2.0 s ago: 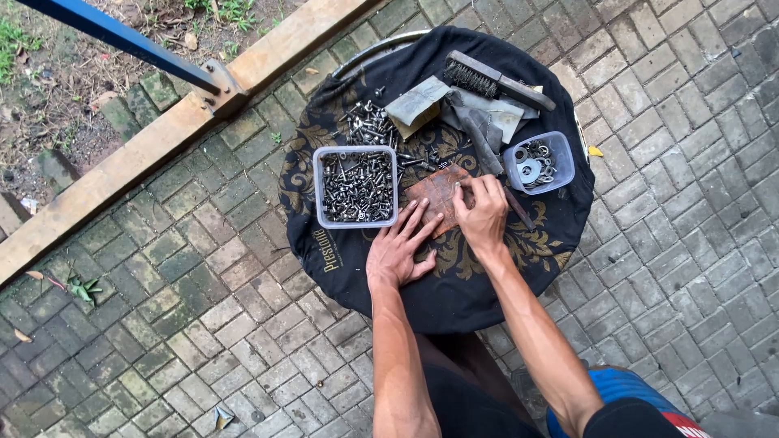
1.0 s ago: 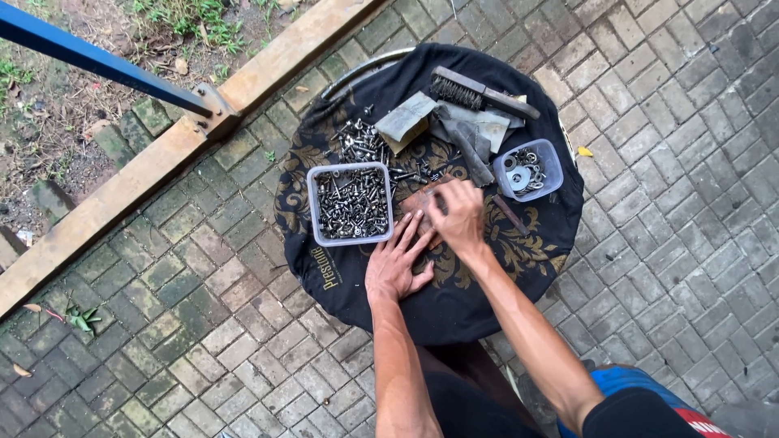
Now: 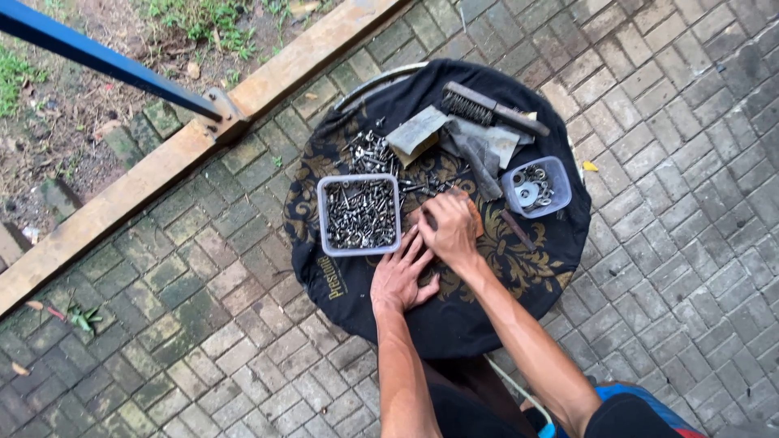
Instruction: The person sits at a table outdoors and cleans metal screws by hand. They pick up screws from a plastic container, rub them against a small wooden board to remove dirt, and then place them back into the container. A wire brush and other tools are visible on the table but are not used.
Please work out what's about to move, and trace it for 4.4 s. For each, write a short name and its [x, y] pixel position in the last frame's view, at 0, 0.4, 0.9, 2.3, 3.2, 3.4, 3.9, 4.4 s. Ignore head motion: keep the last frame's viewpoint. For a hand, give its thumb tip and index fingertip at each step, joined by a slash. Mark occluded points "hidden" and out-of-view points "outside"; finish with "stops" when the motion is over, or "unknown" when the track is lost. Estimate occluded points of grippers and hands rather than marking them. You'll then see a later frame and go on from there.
small metal screw: [424, 211] [447, 196] [427, 209] stops
right hand: [421, 214]/[424, 213] [447, 200]/[452, 200] [426, 215]/[430, 213] [428, 206]/[428, 213] [423, 214]/[424, 213] stops

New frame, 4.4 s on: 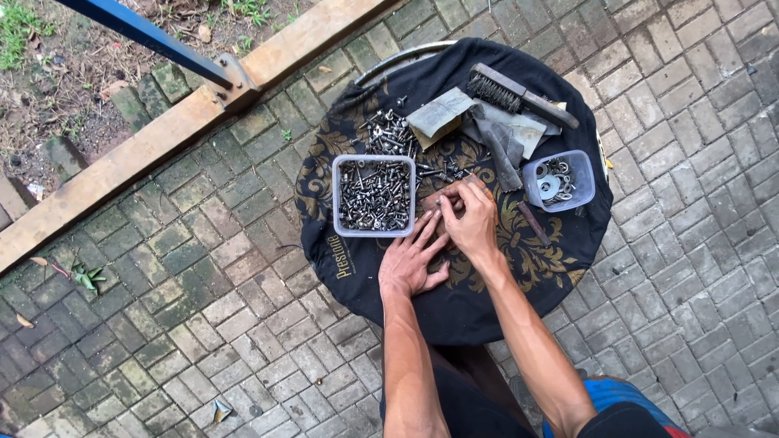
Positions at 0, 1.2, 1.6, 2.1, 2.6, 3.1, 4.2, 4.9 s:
right hand: [441, 198]/[444, 196] [447, 194]/[450, 195] [428, 207]/[433, 203] [430, 205]/[435, 205] [448, 198]/[453, 196] [447, 195]/[451, 198] [443, 207]/[445, 201] [438, 201]/[442, 202]

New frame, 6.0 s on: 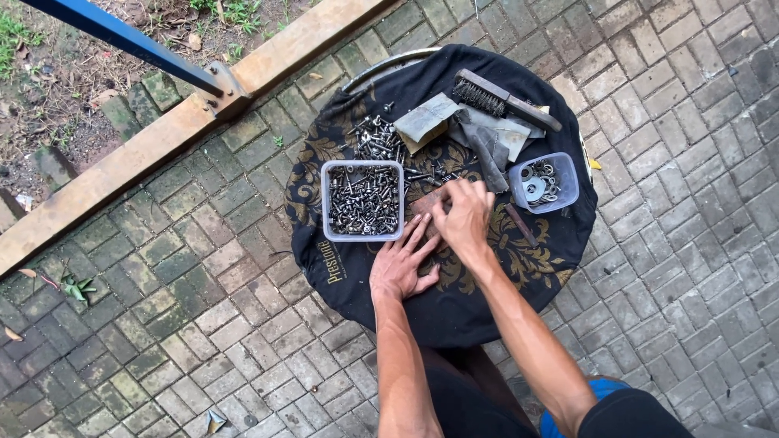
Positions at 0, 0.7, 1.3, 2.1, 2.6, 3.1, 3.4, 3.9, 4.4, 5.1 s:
small metal screw: [439, 198] [424, 197] [420, 206] [424, 198] [411, 208] [416, 204] [421, 204] [422, 208] [439, 197] [453, 192]
right hand: [441, 205]/[446, 206] [426, 207]/[431, 203] [418, 213]/[429, 202] [424, 204]/[429, 201] [410, 212]/[415, 209] [417, 210]/[419, 206] [424, 210]/[424, 205] [423, 210]/[423, 207] [441, 198]/[440, 196] [455, 197]/[453, 194]

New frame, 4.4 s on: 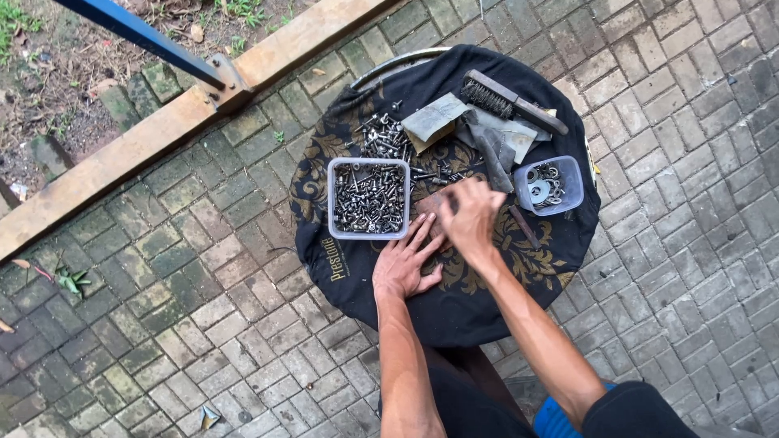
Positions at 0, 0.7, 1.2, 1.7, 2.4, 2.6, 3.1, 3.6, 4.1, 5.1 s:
small metal screw: [444, 198] [458, 194] [453, 216] [457, 230] [480, 214] [461, 214] [465, 201] [471, 201] [467, 195] [467, 193]
right hand: [446, 200]/[445, 198] [460, 200]/[459, 196] [452, 221]/[455, 220] [456, 235]/[460, 234] [481, 218]/[483, 222] [460, 216]/[462, 218] [462, 208]/[465, 208] [469, 207]/[474, 204] [469, 198]/[468, 199] [469, 198]/[467, 193]

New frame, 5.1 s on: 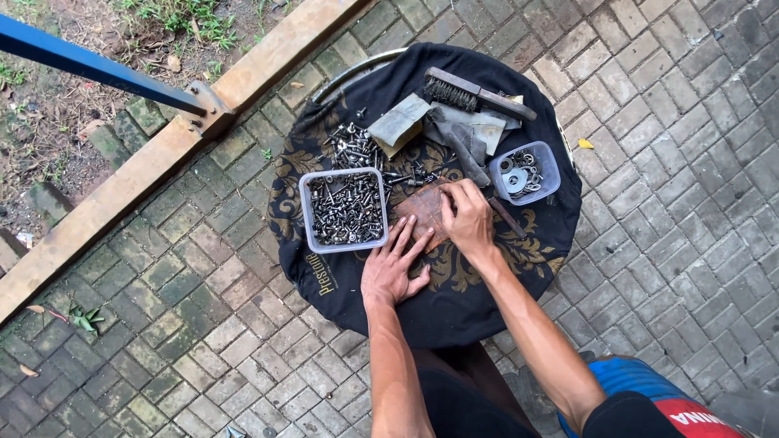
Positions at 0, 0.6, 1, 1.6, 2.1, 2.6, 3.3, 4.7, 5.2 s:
small metal screw: [442, 191] [439, 191] [443, 189] [454, 205] [453, 212] [457, 214] [466, 210] [464, 202] [454, 193]
right hand: [445, 195]/[442, 191] [441, 197]/[440, 195] [447, 194]/[445, 192] [456, 211]/[455, 210] [455, 218]/[453, 216] [457, 218]/[458, 216] [468, 216]/[468, 215] [465, 206]/[467, 207] [457, 194]/[454, 195]

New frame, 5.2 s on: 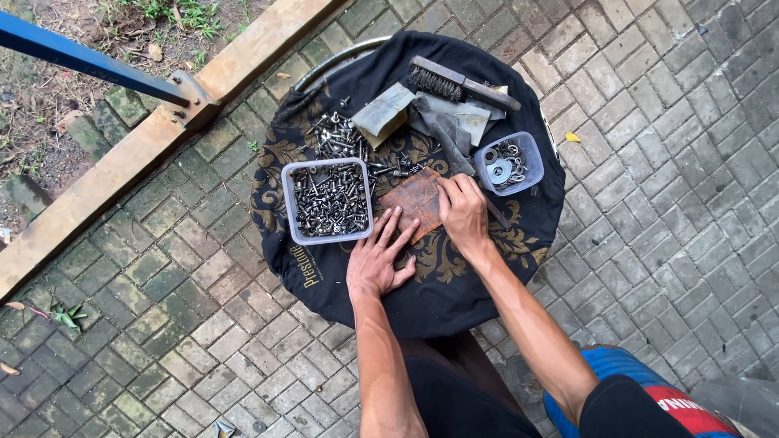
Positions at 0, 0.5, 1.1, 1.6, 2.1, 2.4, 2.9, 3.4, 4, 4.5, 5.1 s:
small metal screw: [438, 184] [435, 182] [448, 199] [451, 202] [448, 197] [439, 188] [445, 199] [451, 204] [446, 202] [452, 208] [447, 209]
right hand: [441, 185]/[438, 185] [438, 186]/[435, 185] [449, 205]/[454, 204] [452, 207]/[455, 210] [449, 201]/[450, 205] [441, 192]/[441, 196] [447, 201]/[446, 202] [452, 207]/[456, 212] [446, 202]/[453, 212] [453, 211]/[454, 216] [451, 214]/[447, 213]

